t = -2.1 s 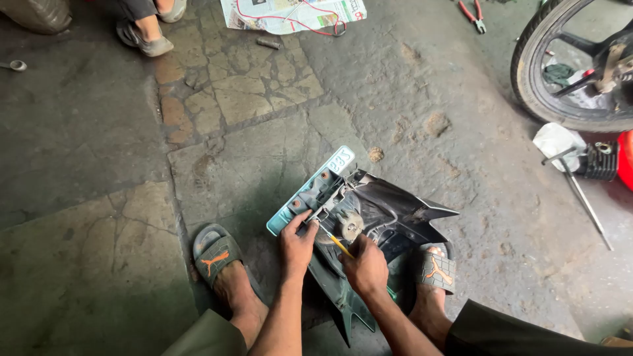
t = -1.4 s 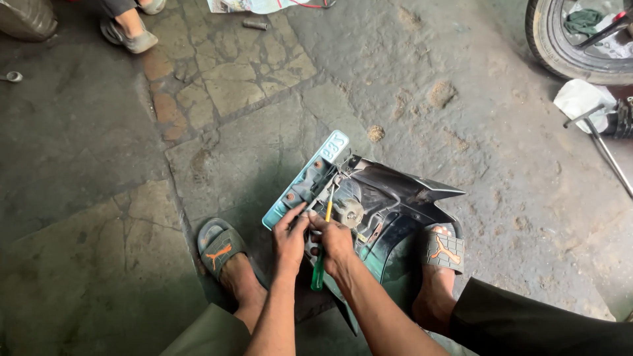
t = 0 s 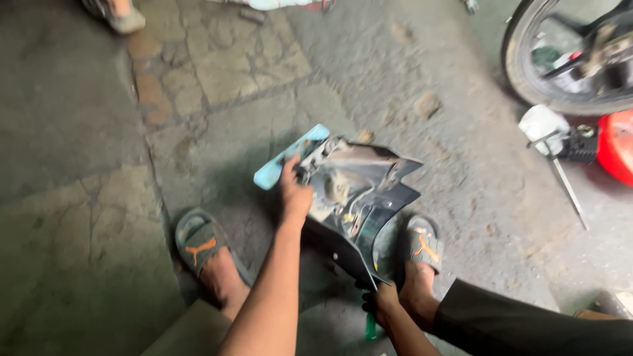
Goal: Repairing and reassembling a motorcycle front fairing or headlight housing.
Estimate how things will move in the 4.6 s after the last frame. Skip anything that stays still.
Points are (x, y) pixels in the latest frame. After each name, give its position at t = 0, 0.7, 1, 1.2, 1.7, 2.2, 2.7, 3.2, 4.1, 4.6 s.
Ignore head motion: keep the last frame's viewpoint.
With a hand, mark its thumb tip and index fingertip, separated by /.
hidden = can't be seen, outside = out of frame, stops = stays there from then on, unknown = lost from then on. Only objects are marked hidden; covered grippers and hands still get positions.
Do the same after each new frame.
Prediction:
motorcycle headlight fairing with blue number plate: (346, 196) (360, 168) (420, 155) (414, 199) (402, 217) (380, 215) (411, 290) (396, 314) (378, 296) (379, 298)
screwdriver with yellow shaft and green handle: (375, 294) (425, 265) (534, 254) (538, 247) (498, 242) (461, 247) (505, 288) (446, 328) (416, 324) (406, 334)
left hand: (310, 188)/(300, 158) (248, 170)/(235, 141) (193, 202)/(190, 165) (227, 241)/(132, 131) outside/(227, 306) (269, 271)/(291, 239) (359, 270)/(370, 252) (399, 285)/(397, 260) (390, 291)/(394, 272) (393, 299)/(396, 284)
right hand: (367, 278)/(365, 278) (407, 255)/(418, 251) (506, 260)/(503, 220) (516, 262)/(503, 223) (473, 243)/(474, 219) (445, 248)/(443, 235) (475, 273)/(473, 251) (427, 319)/(423, 292) (398, 297)/(396, 301) (393, 308)/(389, 308)

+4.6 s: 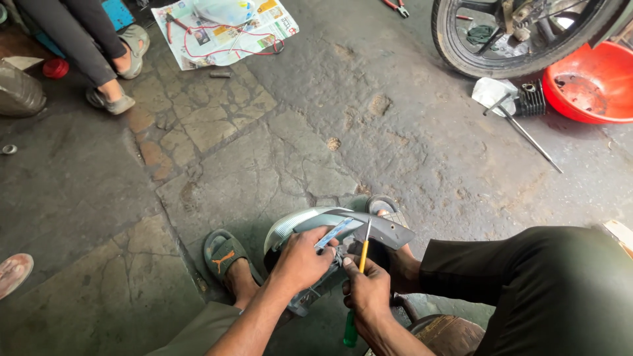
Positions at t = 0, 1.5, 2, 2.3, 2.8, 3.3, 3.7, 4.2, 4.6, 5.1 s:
screwdriver with yellow shaft and green handle: (360, 277) (359, 279) (363, 278) (363, 278) (363, 273) (367, 276) (364, 269) (369, 270) (365, 268) (363, 260)
left hand: (331, 247)/(334, 237) (333, 250)/(342, 208) (338, 245)/(341, 219) (340, 243)/(337, 229) (340, 243)/(335, 236) (342, 245)/(342, 228) (342, 248)/(341, 232) (330, 238)/(334, 220) (334, 240)/(336, 225) (330, 232)/(328, 213)
right hand: (345, 260)/(343, 262) (346, 262)/(343, 265) (349, 262)/(346, 264) (350, 262)/(346, 265) (348, 255)/(349, 265) (355, 259)/(356, 260) (348, 253)/(352, 269) (354, 248)/(354, 255) (347, 252)/(349, 258) (342, 246)/(352, 248)

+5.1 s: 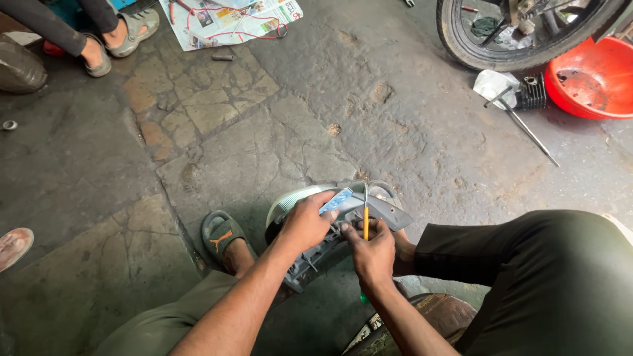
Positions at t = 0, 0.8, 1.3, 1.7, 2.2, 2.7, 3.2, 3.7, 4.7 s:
screwdriver with yellow shaft and green handle: (366, 240) (356, 238) (359, 242) (361, 253) (368, 256) (368, 250) (367, 259) (364, 258) (362, 254)
left hand: (336, 211)/(333, 193) (334, 221)/(331, 191) (335, 234)/(328, 213) (334, 243)/(326, 224) (337, 251)/(333, 229) (334, 254)/(335, 226) (336, 248)/(332, 231) stops
right hand: (346, 225)/(355, 228) (341, 234)/(349, 234) (348, 232)/(351, 241) (345, 243)/(343, 249) (354, 243)/(352, 250) (354, 239)/(347, 248) (347, 247)/(347, 248) (345, 245)/(344, 245) (347, 240)/(349, 236)

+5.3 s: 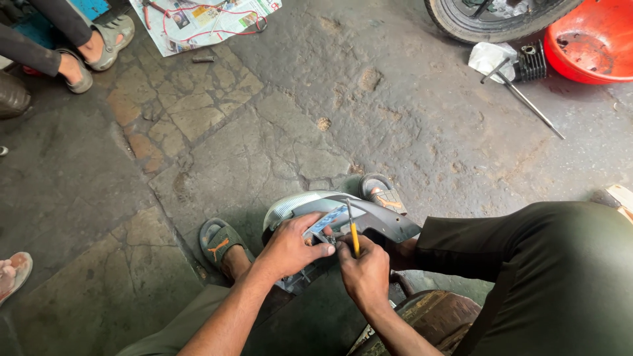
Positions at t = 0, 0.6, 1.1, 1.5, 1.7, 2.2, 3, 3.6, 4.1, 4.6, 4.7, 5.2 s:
screwdriver with yellow shaft and green handle: (357, 255) (355, 257) (359, 258) (356, 251) (361, 245) (359, 241) (357, 234) (357, 237) (358, 260) (355, 253) (353, 252) (356, 257)
left hand: (331, 249)/(328, 226) (329, 245)/(328, 224) (330, 233)/(333, 207) (330, 243)/(336, 209) (331, 249)/(340, 200) (331, 252)/(339, 206) (327, 250)/(333, 192) (329, 248)/(332, 216) (329, 236)/(334, 200) (334, 243)/(338, 206) (331, 252)/(335, 212) (321, 240)/(318, 219)
right hand: (341, 244)/(344, 241) (338, 245)/(339, 237) (342, 245)/(345, 239) (334, 244)/(338, 233) (336, 242)/(337, 233) (337, 249)/(340, 227) (340, 233)/(344, 228) (341, 240)/(341, 227) (344, 255)/(346, 236) (344, 253)/(343, 240) (346, 253)/(341, 236) (339, 253)/(345, 241)

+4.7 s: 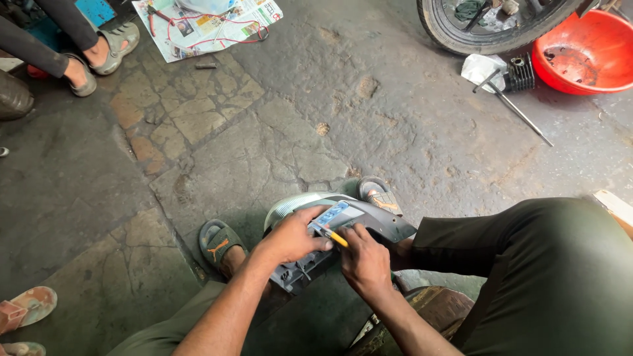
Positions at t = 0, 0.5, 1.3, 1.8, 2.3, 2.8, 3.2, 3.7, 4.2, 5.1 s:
screwdriver with yellow shaft and green handle: (350, 247) (353, 252) (343, 237) (353, 233) (345, 236) (342, 240) (343, 237) (350, 239) (352, 238) (342, 235)
left hand: (330, 247)/(333, 209) (320, 235)/(317, 215) (321, 240)/(318, 222) (317, 237)/(314, 213) (323, 244)/(320, 217) (324, 248)/(325, 215) (325, 247)/(325, 211) (324, 250)/(326, 211) (323, 245)/(322, 217) (324, 244)/(321, 208)
right hand: (343, 248)/(339, 232) (338, 248)/(343, 237) (333, 238)/(346, 234) (337, 231)/(339, 223) (335, 236)/(338, 231) (336, 242)/(338, 237) (334, 239)/(340, 235) (341, 241)/(341, 234) (340, 241)/(338, 232) (334, 235)/(337, 228)

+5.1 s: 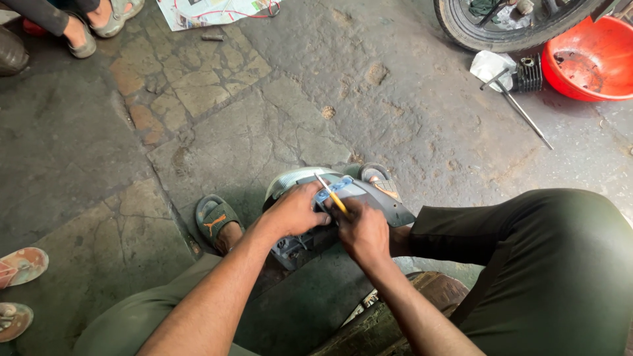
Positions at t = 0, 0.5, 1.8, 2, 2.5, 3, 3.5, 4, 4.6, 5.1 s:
motorcycle headlight fairing with blue number plate: (329, 217) (325, 224) (324, 205) (323, 206) (323, 204) (324, 208) stops
screwdriver with yellow shaft and green handle: (347, 214) (339, 201) (332, 187) (339, 188) (342, 200) (336, 195) (349, 200) (351, 201) (348, 201) (343, 206)
left hand: (328, 221)/(327, 186) (319, 216)/(317, 176) (314, 176)/(306, 158) (321, 186)/(313, 159) (317, 176)/(308, 161) (316, 182)/(308, 162) (320, 174)/(313, 168) (321, 178)/(316, 179) (323, 200)/(322, 182) (319, 195)/(322, 177)
right hand: (339, 212)/(342, 206) (331, 210)/(328, 200) (330, 193)/(333, 186) (331, 190)/(333, 177) (331, 200)/(331, 182) (336, 202)/(336, 192) (334, 200)/(340, 194) (333, 198)/(338, 202) (333, 199)/(340, 199) (330, 204)/(335, 201)

